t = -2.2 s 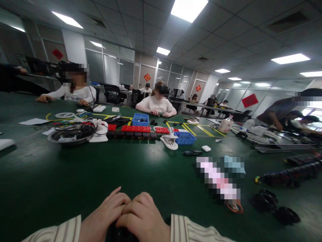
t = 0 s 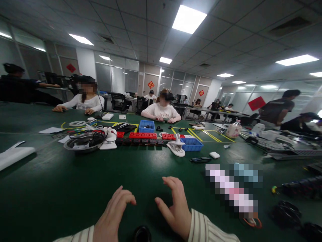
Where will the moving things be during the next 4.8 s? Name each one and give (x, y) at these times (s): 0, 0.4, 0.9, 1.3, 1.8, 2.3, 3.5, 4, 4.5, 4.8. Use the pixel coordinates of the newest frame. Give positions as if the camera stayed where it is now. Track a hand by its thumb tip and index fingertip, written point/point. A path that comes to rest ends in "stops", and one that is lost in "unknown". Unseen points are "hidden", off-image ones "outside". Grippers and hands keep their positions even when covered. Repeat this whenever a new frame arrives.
black plastic threaded fitting: (142, 235) (142, 235) (138, 230) (143, 239) (143, 239) (130, 233) (141, 237) (139, 241) outside outside
left hand: outside/(135, 205) outside/(140, 205) outside/(146, 215) unknown
right hand: (159, 198)/(162, 179) (157, 214)/(155, 192) (141, 239)/(135, 221) outside/(148, 204) outside/(142, 211) outside outside/(132, 215) outside outside/(133, 225) outside

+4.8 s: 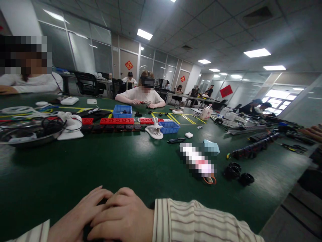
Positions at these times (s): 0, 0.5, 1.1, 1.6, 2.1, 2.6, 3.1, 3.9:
black plastic threaded fitting: (91, 232) (103, 226) (89, 234) (103, 227) (95, 235) (101, 230) (94, 236) (97, 227)
left hand: (105, 239)/(117, 211) outside/(114, 211) outside/(118, 199) outside/(115, 213) outside/(118, 197) outside/(118, 212) outside/(118, 199) (109, 240)/(120, 201)
right hand: outside/(90, 236) outside/(99, 209) outside/(90, 241) outside/(98, 215) outside/(88, 232) outside/(93, 222) outside outside

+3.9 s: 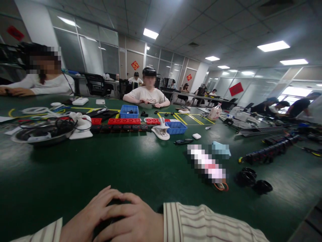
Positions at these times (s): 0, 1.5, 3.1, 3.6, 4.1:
black plastic threaded fitting: (106, 229) (114, 230) (129, 194) (128, 194) (126, 198)
left hand: outside/(128, 203) outside/(126, 216) unknown
right hand: outside outside/(114, 213) (122, 196)/(124, 183) (122, 197)/(124, 184) (124, 204)/(121, 182)

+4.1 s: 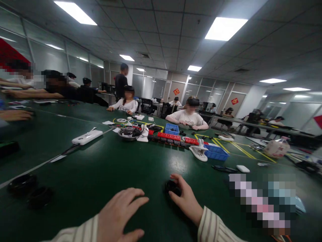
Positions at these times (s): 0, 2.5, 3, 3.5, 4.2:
right hand: (172, 192)/(170, 176) (177, 185)/(176, 185) (176, 182)/(176, 177) (314, 206)/(307, 190) outside

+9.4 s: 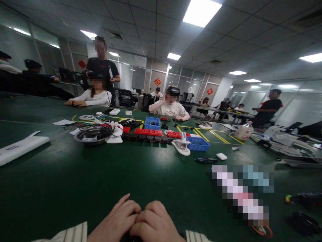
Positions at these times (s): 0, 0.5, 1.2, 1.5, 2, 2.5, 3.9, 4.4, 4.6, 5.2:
black plastic threaded fitting: (132, 237) (129, 239) (124, 241) (131, 241) outside hidden (143, 241) (141, 235) (139, 232) (137, 226)
left hand: outside/(143, 235) outside/(152, 220) outside/(143, 241) outside/(143, 218) outside/(141, 241) outside/(141, 218) outside/(147, 204) unknown
right hand: outside/(130, 233) outside/(123, 236) outside outside/(127, 231) outside/(128, 240) outside/(126, 237) unknown

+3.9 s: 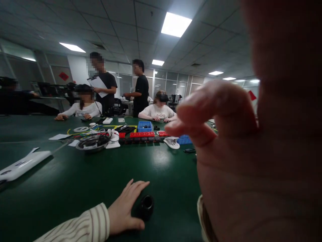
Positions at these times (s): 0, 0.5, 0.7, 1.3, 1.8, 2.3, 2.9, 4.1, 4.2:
black plastic threaded fitting: (146, 206) (144, 204) (143, 203) (140, 200) (141, 197) (142, 194) (145, 192) (140, 195) (141, 197)

